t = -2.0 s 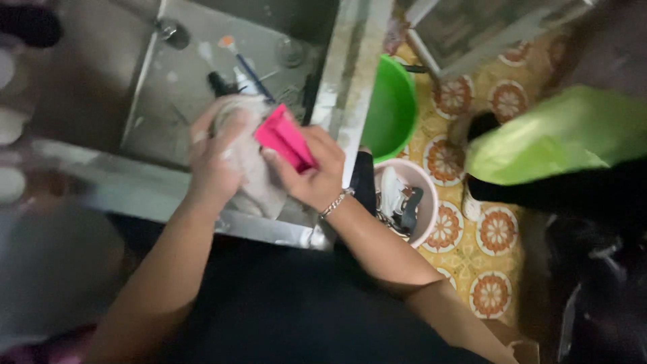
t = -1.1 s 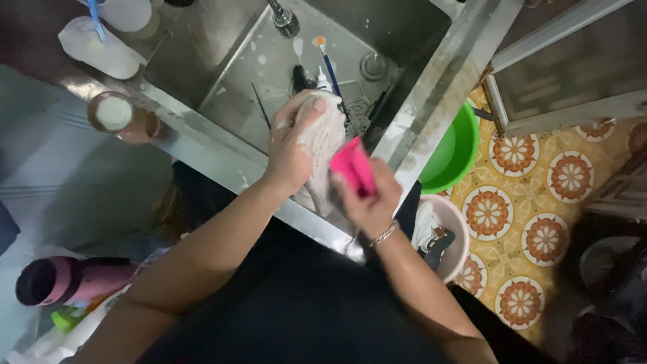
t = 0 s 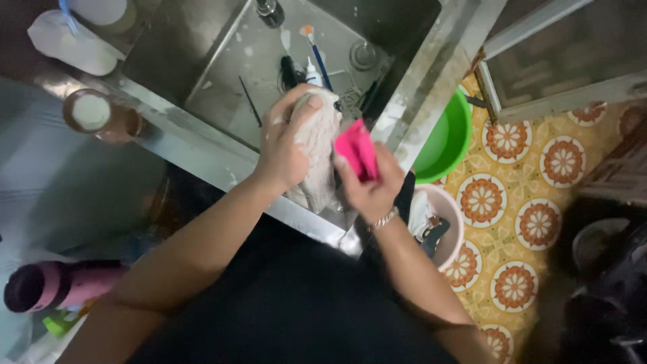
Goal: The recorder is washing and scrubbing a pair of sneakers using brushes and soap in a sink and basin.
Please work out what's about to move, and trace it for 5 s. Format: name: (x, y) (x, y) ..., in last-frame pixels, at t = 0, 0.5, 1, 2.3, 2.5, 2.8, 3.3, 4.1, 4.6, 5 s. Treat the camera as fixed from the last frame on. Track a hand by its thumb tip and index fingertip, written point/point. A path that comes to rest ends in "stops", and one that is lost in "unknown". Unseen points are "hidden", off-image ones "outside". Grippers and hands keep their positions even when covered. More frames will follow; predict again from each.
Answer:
beige sneaker with tan sole: (317, 150) (320, 136) (318, 142) (321, 156) (323, 156) (322, 163) (322, 164) (334, 164) (295, 145) (250, 180)
pink scrub brush: (356, 152) (343, 159) (344, 177) (350, 154) (351, 157) (348, 160) (347, 161) (375, 137) (329, 186) (357, 191)
left hand: (316, 101)/(328, 104) (320, 100)/(333, 100) (315, 106)/(328, 105) (315, 102)/(347, 99) (318, 102)/(354, 98) (324, 105)/(355, 103) (322, 104)/(358, 103) (338, 114)/(367, 101) (299, 125)/(289, 92) (220, 169)/(196, 146)
right hand: (338, 161)/(357, 145) (326, 170)/(348, 154) (332, 177)/(348, 162) (337, 152)/(358, 136) (343, 155)/(363, 137) (343, 158)/(364, 138) (339, 160)/(361, 145) (347, 155)/(370, 141) (321, 194)/(335, 179) (348, 198)/(359, 184)

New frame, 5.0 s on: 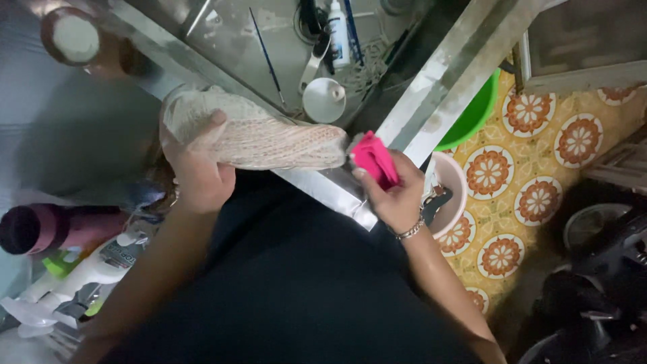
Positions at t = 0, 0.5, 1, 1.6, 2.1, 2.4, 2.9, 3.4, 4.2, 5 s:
beige sneaker with tan sole: (258, 136) (264, 118) (281, 109) (281, 113) (293, 160) (288, 164) (285, 166) (279, 161) (305, 145) (266, 164)
pink scrub brush: (372, 160) (356, 170) (368, 158) (362, 175) (363, 148) (363, 152) (356, 153) (341, 165) (341, 173) (326, 169)
left hand: (225, 120)/(198, 91) (240, 101)/(217, 61) (262, 76)/(246, 34) (261, 81)/(245, 38) (287, 210)/(282, 204) (282, 214)/(278, 210) (279, 220)/(273, 214) (276, 210)/(278, 193) (297, 201)/(286, 143) (255, 213)/(247, 158)
right hand: (362, 167)/(375, 153) (353, 176)/(361, 147) (357, 176)/(363, 151) (358, 183)/(364, 153) (352, 160)/(362, 144) (342, 171)/(350, 156) (341, 171)/(350, 158) (331, 178)/(340, 162) (323, 191)/(333, 166) (320, 170)/(328, 152)

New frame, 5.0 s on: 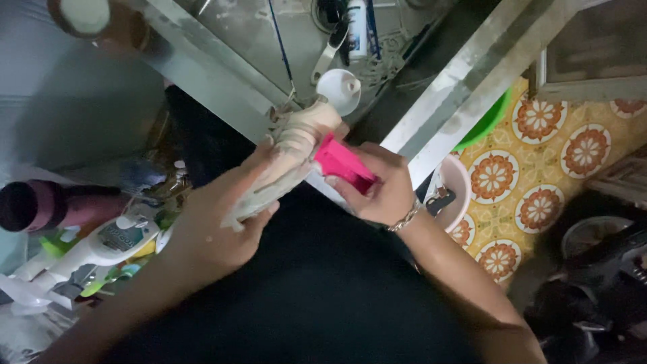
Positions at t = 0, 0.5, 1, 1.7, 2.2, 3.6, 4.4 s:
beige sneaker with tan sole: (287, 157) (285, 157) (282, 160) (278, 162) (284, 155) (285, 124) (376, 121)
pink scrub brush: (344, 164) (353, 145) (362, 141) (340, 159) (367, 129) (366, 141) (431, 153)
left hand: (272, 207)/(268, 148) (272, 209)/(265, 157) (267, 205)/(261, 158) (261, 205)/(255, 155) (255, 202)/(250, 153) (247, 168)/(250, 110) (384, 141)/(420, 65)
right hand: (338, 165)/(347, 146) (335, 169)/(342, 154) (339, 165)/(345, 151) (337, 165)/(343, 151) (343, 154)/(352, 139) (357, 138)/(360, 130) (419, 161)/(450, 129)

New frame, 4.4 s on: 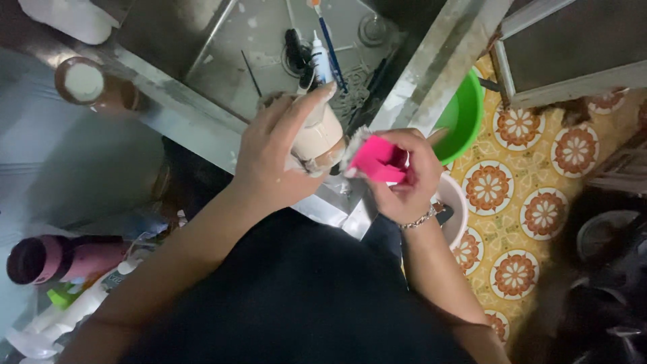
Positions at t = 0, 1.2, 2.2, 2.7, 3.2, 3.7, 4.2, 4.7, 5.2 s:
beige sneaker with tan sole: (311, 136) (303, 139) (306, 141) (317, 154) (294, 141) (276, 146) (230, 144) (250, 139) (269, 136)
pink scrub brush: (376, 159) (370, 160) (352, 184) (408, 146) (327, 184) (303, 193) (322, 129) (327, 108) (292, 165)
left hand: (330, 154)/(329, 86) (334, 156)/(331, 103) (336, 167)/(337, 115) (334, 175)/(322, 135) (307, 178)/(288, 147) (279, 193)/(255, 167) (228, 191)/(188, 172) (250, 196)/(226, 159) (271, 191)/(247, 146)
right hand: (367, 168)/(389, 136) (358, 178)/(367, 155) (355, 177)/(363, 154) (394, 139)/(401, 128) (319, 192)/(331, 167) (300, 194)/(303, 166) (312, 131)/(332, 126) (320, 127)/(335, 102) (290, 177)/(293, 158)

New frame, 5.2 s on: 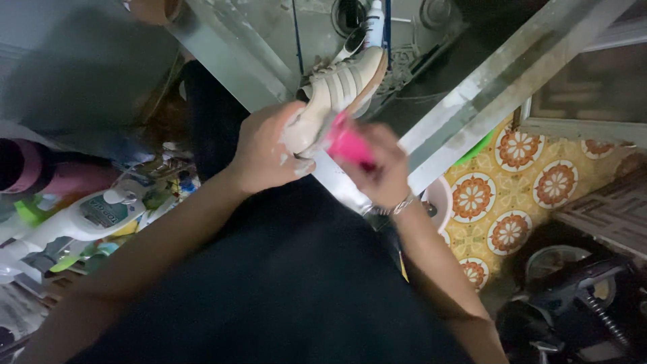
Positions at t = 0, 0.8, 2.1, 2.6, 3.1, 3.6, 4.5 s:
beige sneaker with tan sole: (334, 101) (334, 100) (293, 120) (297, 110) (288, 117) (296, 107) (359, 64)
pink scrub brush: (348, 142) (356, 133) (372, 113) (392, 85) (359, 117) (374, 94) (414, 61)
left hand: (314, 161)/(305, 105) (310, 160)/(305, 104) (258, 171)/(262, 112) (255, 165)/(269, 115) (258, 164)/(264, 110) (259, 161)/(270, 112) (329, 114)/(340, 85)
right hand: (341, 153)/(353, 135) (347, 149)/(355, 131) (357, 127)/(369, 109) (369, 101)/(379, 92) (349, 122)/(363, 100) (349, 112)/(359, 103) (417, 53)/(399, 47)

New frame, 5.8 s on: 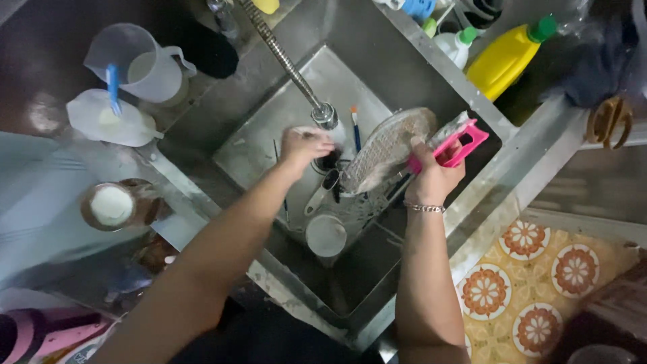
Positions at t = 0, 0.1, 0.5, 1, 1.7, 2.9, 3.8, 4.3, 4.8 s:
beige sneaker with tan sole: (386, 150) (385, 151) (387, 151) (387, 153) (350, 171) (381, 164) (351, 213) (316, 326) (345, 331)
pink scrub brush: (450, 144) (448, 143) (450, 142) (447, 142) (408, 142) (462, 157) (414, 202) (401, 289) (393, 320)
left hand: (321, 133)/(322, 128) (338, 138)/(339, 134) (348, 116)/(345, 130) (335, 115)/(337, 127) (339, 90)/(367, 117) (271, 54)/(265, 54) (350, 287)/(306, 237) (328, 336)/(335, 281) (396, 282)/(379, 268)
right hand: (416, 142)/(434, 139) (416, 143)/(434, 139) (414, 145)/(435, 140) (410, 145)/(432, 141) (378, 151)/(390, 134) (435, 154)/(434, 143) (409, 189)/(398, 176) (368, 295)/(409, 265) (369, 316)/(406, 316)

